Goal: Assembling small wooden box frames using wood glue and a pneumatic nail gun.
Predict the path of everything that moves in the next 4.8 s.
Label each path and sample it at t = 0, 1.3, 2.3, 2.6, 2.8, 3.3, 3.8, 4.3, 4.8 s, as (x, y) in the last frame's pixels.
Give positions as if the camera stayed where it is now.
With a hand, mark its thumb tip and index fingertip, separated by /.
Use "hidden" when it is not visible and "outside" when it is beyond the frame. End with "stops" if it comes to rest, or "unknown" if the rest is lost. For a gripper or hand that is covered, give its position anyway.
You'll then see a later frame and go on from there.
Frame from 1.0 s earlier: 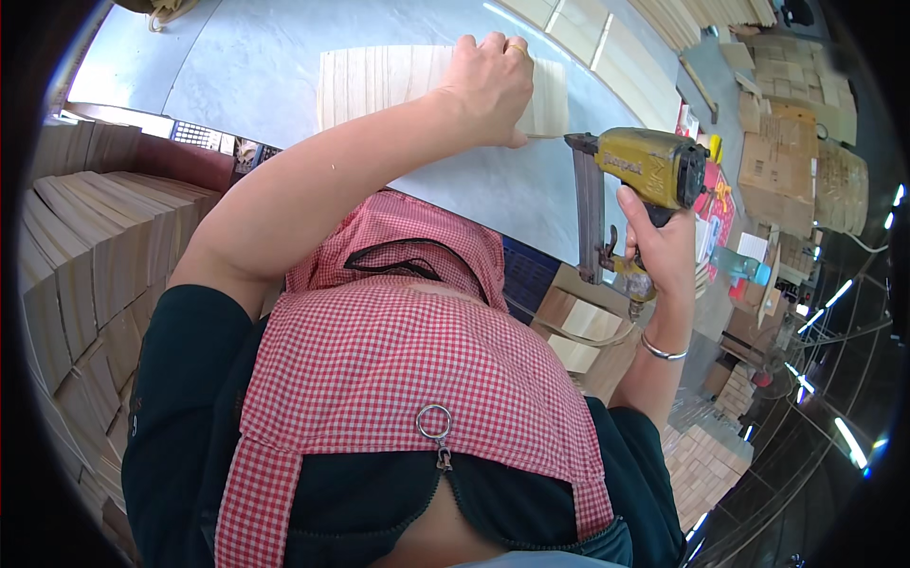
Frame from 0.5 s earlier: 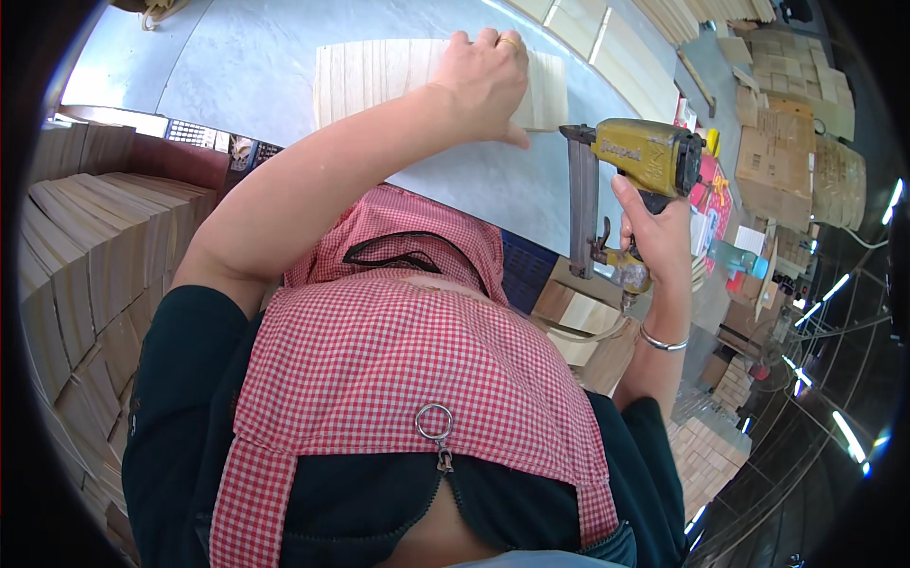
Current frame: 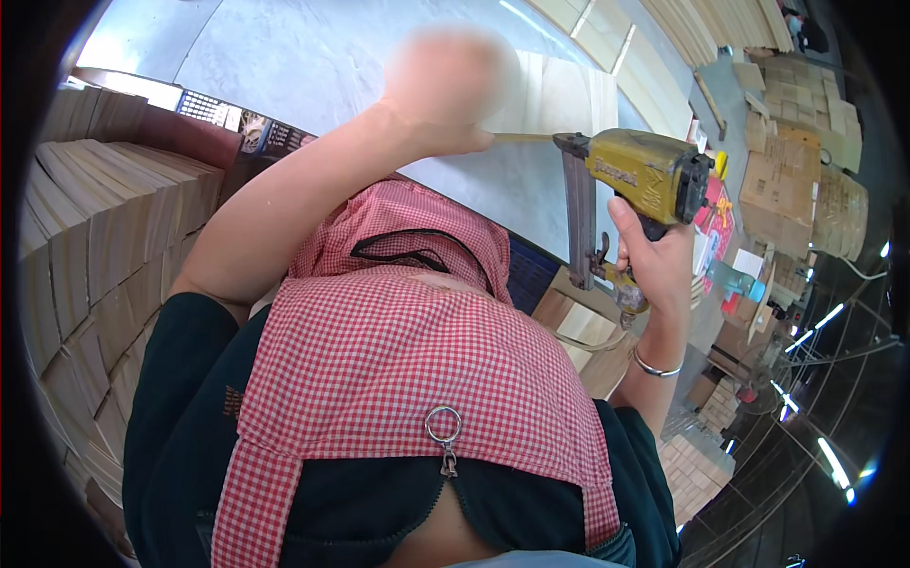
small wooden box frame: (523, 97) (526, 92) (531, 82) (505, 74) (502, 72) (493, 86) (313, 43) (287, 25) hidden
yellow pneumatic nail gun: (636, 187) (598, 181) (556, 136) (515, 96) (500, 89) (557, 91) (691, 255) (672, 252) hidden
left hand: (474, 111)/(483, 44) (445, 138)/(438, 24) (460, 138)/(450, 25) (460, 137)/(446, 30) (459, 139)/(445, 31) (453, 134)/(434, 30) (257, 147)/(304, 162) (259, 80)/(242, 85) unknown
right hand: (617, 202)/(623, 203) (589, 213)/(601, 196) (560, 193)/(579, 161) (550, 157)/(571, 141) (544, 155)/(565, 137) (593, 147)/(609, 133) (672, 267)/(692, 257) (670, 235)/(672, 236) (634, 101)/(640, 98)

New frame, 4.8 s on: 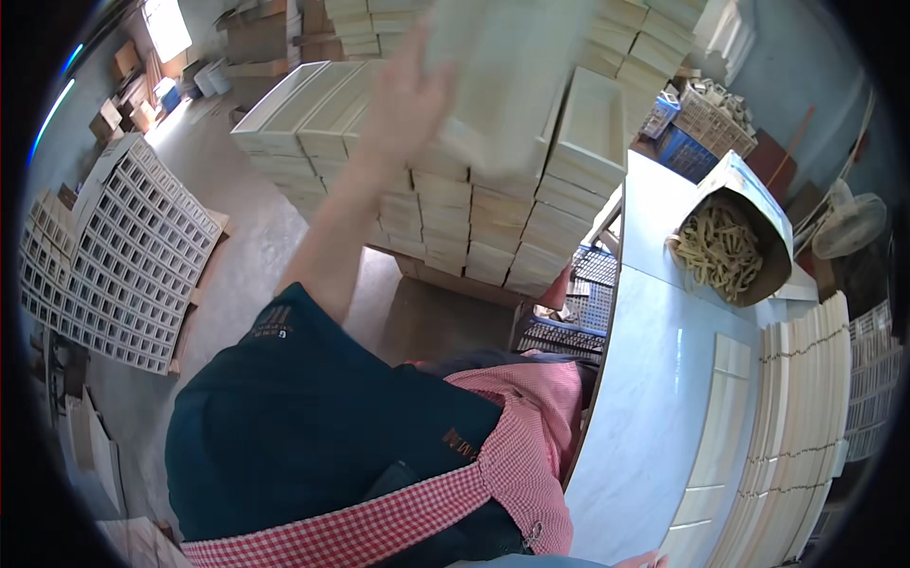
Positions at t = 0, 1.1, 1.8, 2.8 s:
long grooved wooden strip: (710, 447) (704, 457) (683, 459) (681, 466)
left hand: (449, 68)/(448, 20) (400, 58)/(383, 35) (689, 360)/(718, 354) (678, 349)/(676, 351)
right hand: (657, 552)/(661, 555) (656, 546)/(671, 544) (619, 565)/(637, 561) outside

